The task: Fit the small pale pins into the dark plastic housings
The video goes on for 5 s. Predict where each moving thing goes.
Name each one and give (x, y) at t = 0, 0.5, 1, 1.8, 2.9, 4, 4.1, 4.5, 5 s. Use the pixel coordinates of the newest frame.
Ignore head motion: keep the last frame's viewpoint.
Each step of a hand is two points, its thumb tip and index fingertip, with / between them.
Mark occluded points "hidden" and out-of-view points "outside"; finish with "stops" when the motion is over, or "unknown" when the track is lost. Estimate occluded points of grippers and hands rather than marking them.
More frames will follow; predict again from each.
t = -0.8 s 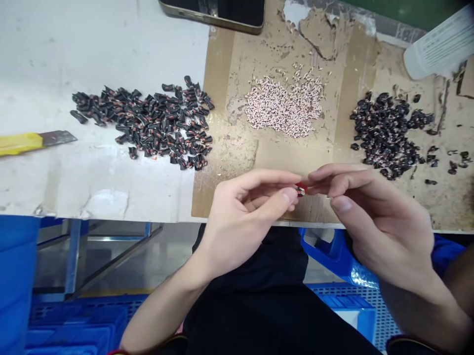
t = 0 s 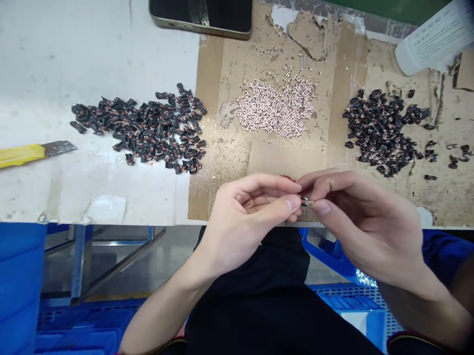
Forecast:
dark plastic housing: hidden hidden hidden hidden hidden hidden hidden (249, 169) (310, 194)
small pale pin: hidden hidden hidden hidden (334, 130) (330, 178) (314, 191) (296, 194) (326, 197)
left hand: (304, 200)/(299, 193) (314, 208)/(313, 215) (312, 203)/(288, 188) (198, 166)/(192, 144) (310, 154)/(325, 143) (302, 184)/(317, 169) (272, 179)/(278, 166) (249, 178)/(258, 161) (307, 197)/(315, 192)
right hand: (310, 205)/(310, 208) (311, 210)/(319, 207) (300, 205)/(301, 214) (287, 122)/(280, 120) (341, 113)/(350, 101) (326, 180)/(327, 183) (312, 191)/(313, 191) (302, 198)/(297, 196) (324, 197)/(326, 195)

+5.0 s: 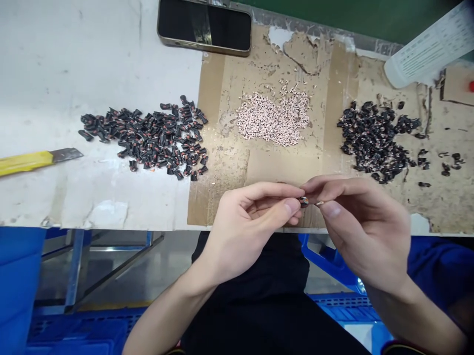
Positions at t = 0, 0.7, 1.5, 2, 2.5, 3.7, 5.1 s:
dark plastic housing: (304, 201) (308, 202) (310, 189) (365, 146) hidden hidden hidden
small pale pin: hidden hidden hidden hidden hidden (324, 150) (311, 200)
left hand: (301, 203)/(308, 199) (306, 206)/(313, 199) (293, 198)/(284, 171) (206, 168)/(212, 164) (199, 160)/(207, 159) (308, 164)/(330, 159) (303, 203)/(312, 207)
right hand: (317, 203)/(318, 202) (307, 207)/(311, 202) (314, 191)/(317, 188) (375, 154)/(367, 148) (278, 128)/(268, 135) (317, 158)/(332, 143) (309, 200)/(310, 202)

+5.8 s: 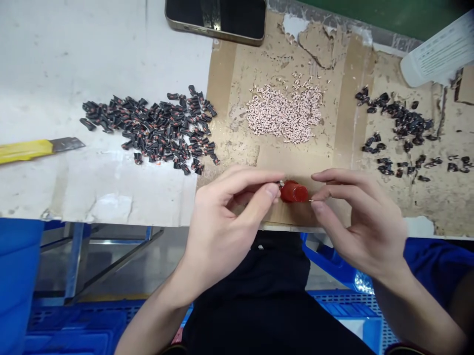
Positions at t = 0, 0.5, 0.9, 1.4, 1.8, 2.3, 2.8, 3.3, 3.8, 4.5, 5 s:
dark plastic housing: (281, 184) (316, 206) (318, 210) (334, 209) hidden hidden hidden hidden hidden hidden hidden
small pale pin: (310, 201) (327, 205) (321, 210) hidden hidden hidden hidden hidden hidden hidden hidden
small pale pin: hidden hidden hidden hidden hidden hidden hidden (399, 182) (359, 207) (327, 203) (312, 201)
left hand: (276, 186)/(289, 180) (319, 203)/(322, 199) (320, 206)/(325, 202) (358, 205)/(337, 200) (246, 170)/(247, 154) (221, 175)/(236, 178) (225, 175)/(240, 173) (364, 206)/(384, 185) (347, 206)/(360, 209) (337, 246)/(319, 242) (293, 204)/(289, 195)
right hand: (314, 202)/(315, 202) (324, 206)/(330, 210) (315, 212)/(320, 211) (322, 213)/(343, 208) unknown

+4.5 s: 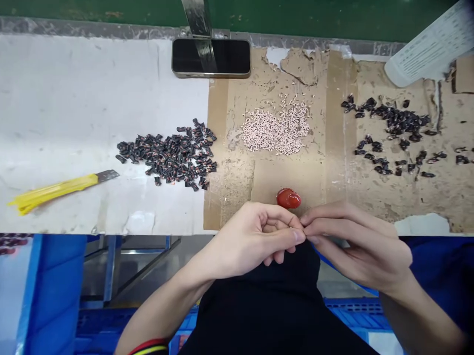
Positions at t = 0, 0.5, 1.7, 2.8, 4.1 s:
dark plastic housing: hidden (270, 206) (307, 214) (312, 198) hidden
left hand: (318, 246)/(305, 243) (281, 211)/(278, 204) (307, 213)/(304, 207) (292, 201)/(285, 184) (218, 185)/(230, 185)
right hand: (308, 233)/(303, 234) (307, 209)/(306, 207) (314, 215)/(316, 218) (320, 202)/(324, 195) (280, 133)/(272, 132)

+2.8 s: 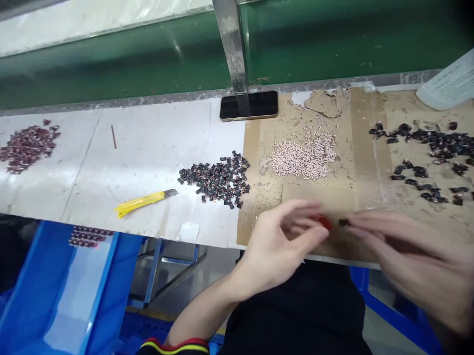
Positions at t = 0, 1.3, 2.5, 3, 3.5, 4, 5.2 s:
dark plastic housing: hidden hidden hidden hidden (311, 225) (300, 221) (334, 231)
small pale pin: hidden hidden hidden hidden (337, 230) (328, 230) (339, 234)
left hand: (321, 224)/(314, 208) (252, 205)/(262, 205) unknown
right hand: (353, 228)/(354, 221) (307, 162)/(299, 161) (337, 268)/(321, 221) (348, 227)/(344, 226) (338, 233)/(336, 229) (336, 234)/(328, 231) (337, 240)/(337, 236)

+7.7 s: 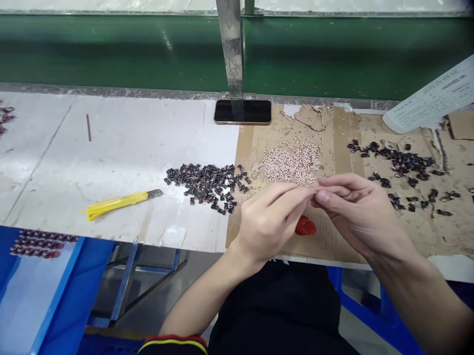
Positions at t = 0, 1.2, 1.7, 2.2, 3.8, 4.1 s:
dark plastic housing: hidden (279, 218) (302, 228) (313, 236) hidden hidden
small pale pin: hidden (316, 234) (325, 234) (317, 238) hidden hidden
left hand: (307, 198)/(325, 194) (278, 224)/(285, 211) (300, 228)/(304, 222) (310, 237)/(309, 227) (223, 217)/(226, 206) (222, 217)/(226, 210)
right hand: (314, 198)/(320, 183) (320, 236)/(317, 234) (325, 235)/(325, 234) (318, 241)/(317, 237) unknown

